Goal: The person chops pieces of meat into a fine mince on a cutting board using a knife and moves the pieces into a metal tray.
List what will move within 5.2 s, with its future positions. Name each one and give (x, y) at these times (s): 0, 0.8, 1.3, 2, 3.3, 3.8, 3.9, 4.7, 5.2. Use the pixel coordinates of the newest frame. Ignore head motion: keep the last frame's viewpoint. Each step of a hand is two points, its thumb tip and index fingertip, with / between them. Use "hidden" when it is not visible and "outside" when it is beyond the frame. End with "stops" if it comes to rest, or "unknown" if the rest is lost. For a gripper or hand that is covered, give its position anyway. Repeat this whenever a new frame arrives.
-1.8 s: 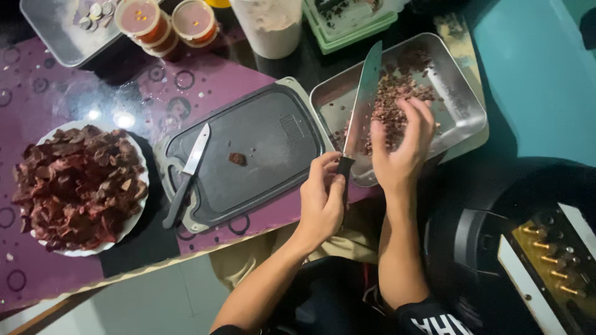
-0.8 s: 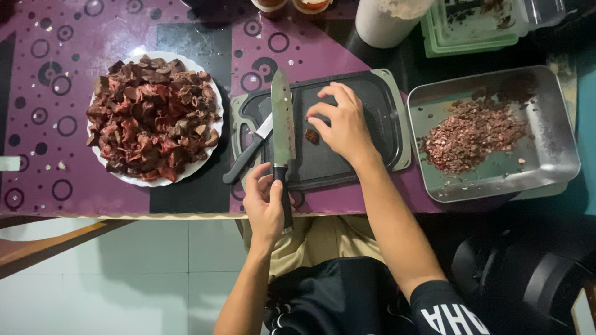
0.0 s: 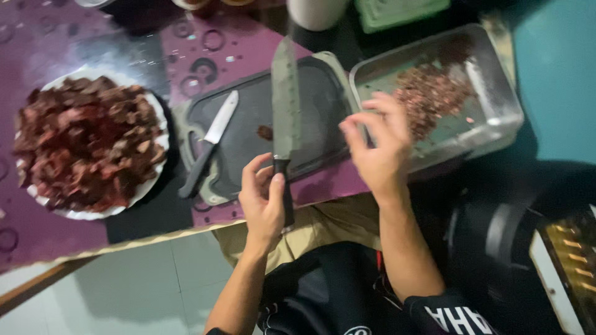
large black-handled kitchen knife: (285, 130) (281, 131) (254, 127) (273, 132) (276, 183) (288, 145) (285, 153) (287, 121) (280, 175)
small dark chunk of meat: (265, 133) (283, 131) (294, 130) (290, 143) (295, 141) (299, 137) stops
left hand: (279, 176)/(268, 155) (278, 172)/(269, 154) (258, 169)/(246, 151) (270, 180)/(262, 159) (271, 231)/(264, 207) (280, 188)/(276, 166) (277, 198)/(275, 172) (280, 162)/(275, 139) (271, 224)/(266, 197)
right hand: (345, 126)/(355, 121) (334, 137)/(337, 133) (298, 140)/(298, 126) (294, 148)/(295, 138) (299, 146)/(302, 142) (300, 146)/(304, 138) stops

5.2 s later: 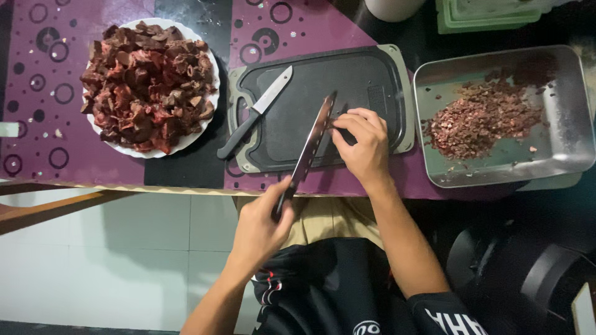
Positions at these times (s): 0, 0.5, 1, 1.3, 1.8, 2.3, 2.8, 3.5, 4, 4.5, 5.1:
large black-handled kitchen knife: (305, 158) (330, 111) (327, 121) (313, 155) (334, 107) (322, 110) (329, 109) (313, 163) (332, 133) (334, 113) (337, 108)
small dark chunk of meat: (331, 124) (331, 125) (335, 127) (334, 127) (336, 125) (339, 125) (337, 126) (342, 126) stops
left hand: (289, 206)/(288, 178) (316, 148)/(316, 127) (313, 163)/(312, 138) (300, 200)/(300, 176) (323, 148)/(322, 127) (305, 145)/(307, 124) (306, 164)/(308, 130) (291, 215)/(293, 182) (315, 177)/(318, 148) (311, 152)/(314, 127) (312, 156)/(315, 127)
right hand: (333, 133)/(336, 124) (334, 134)/(336, 126) (334, 133)/(337, 125) (337, 132)/(338, 124) (340, 131)/(340, 123) (347, 131)/(348, 120) (341, 130)/(343, 124) (344, 128)/(348, 124) (343, 129)/(348, 123) (345, 131)/(348, 127) (345, 127)/(348, 122)

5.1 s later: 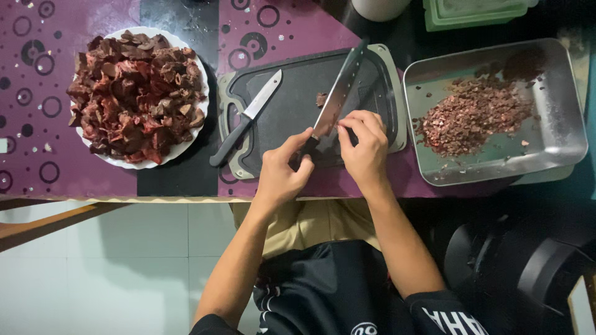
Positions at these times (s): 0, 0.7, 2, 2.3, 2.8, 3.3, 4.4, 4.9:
large black-handled kitchen knife: (331, 109) (313, 158) (332, 105) (337, 113) (338, 113) (337, 132) (342, 128) (334, 145)
small dark chunk of meat: (338, 124) (340, 125) (349, 125) (347, 128) (350, 124) stops
left hand: (307, 157)/(309, 128) (293, 203)/(296, 174) (306, 145)/(311, 121) (309, 150)/(315, 127) (309, 151)/(315, 126) (313, 173)/(317, 146) (322, 171)/(323, 144) (315, 188)/(316, 160)
right hand: (339, 127)/(342, 122) (342, 127)/(345, 123) (362, 133)/(356, 124) (346, 133)/(351, 125) (354, 128)/(358, 118) (352, 131)/(355, 123) stops

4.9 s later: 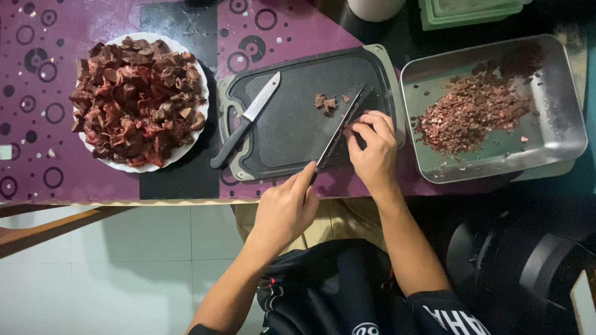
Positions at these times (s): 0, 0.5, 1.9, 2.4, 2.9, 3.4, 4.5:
large black-handled kitchen knife: (329, 147) (320, 160) (337, 125) (334, 104) (324, 100) (324, 100) (333, 111)
left hand: (312, 191)/(312, 163) (305, 202)/(306, 175) (324, 158)/(322, 139) (315, 144)/(314, 123) (307, 145)/(306, 125) (309, 146)/(307, 127) (321, 155)/(318, 122)
right hand: (347, 131)/(351, 127) (349, 133)/(352, 127) (359, 134)/(353, 129) (368, 135)/(357, 125) (351, 133)/(357, 118) (345, 119)/(345, 115) (354, 132)/(348, 123)

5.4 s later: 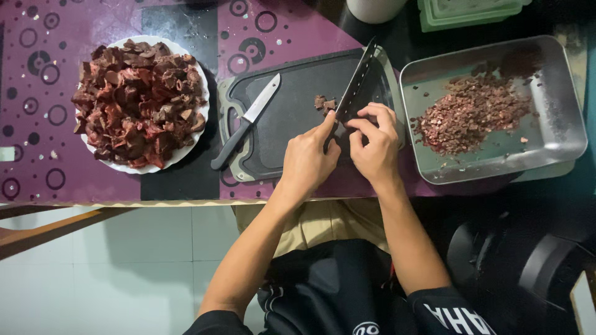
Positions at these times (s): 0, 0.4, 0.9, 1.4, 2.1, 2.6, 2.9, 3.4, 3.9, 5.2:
large black-handled kitchen knife: (346, 100) (333, 95) (335, 95) (335, 97) (353, 114) (346, 119) (345, 128) (347, 129) (354, 109) (324, 102)
left hand: (332, 144)/(332, 112) (321, 136)/(316, 107) (320, 137)/(317, 109) (321, 139)/(318, 110) (332, 160)/(332, 127) (329, 164)/(328, 132) (331, 173)/(329, 141) (333, 171)/(331, 139) (340, 161)/(340, 130) (318, 147)/(298, 116)
right hand: (358, 131)/(351, 124) (369, 130)/(354, 122) (379, 135)/(363, 119) (357, 141)/(358, 137) (359, 133)/(362, 127) (359, 133)/(362, 128) (361, 134)/(365, 128) (361, 134)/(364, 131) (362, 134)/(365, 130) (346, 107)/(351, 95)

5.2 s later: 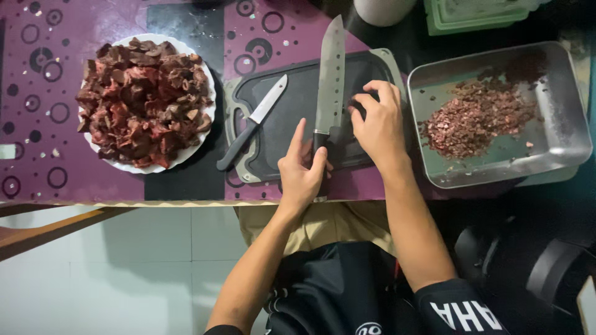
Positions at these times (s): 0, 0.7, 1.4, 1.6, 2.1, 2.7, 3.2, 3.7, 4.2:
large black-handled kitchen knife: (329, 105) (355, 117) (350, 114) (351, 115) (355, 109) (346, 107) (353, 109) (354, 109) (361, 110)
left hand: (323, 149)/(303, 118) (344, 157)/(336, 136) (337, 148)/(334, 133) (340, 147)/(334, 131) (347, 147)/(339, 129) (333, 144)/(331, 128) (333, 147)/(332, 130) (337, 145)/(334, 130) (346, 149)/(340, 130)
right hand: (350, 110)/(356, 98) (370, 136)/(372, 131) (364, 135)/(363, 126) (365, 135)/(363, 126) (365, 135)/(364, 125) (364, 135)/(366, 121) (361, 138)/(366, 129) (363, 136)/(370, 127) (374, 136)/(378, 133)

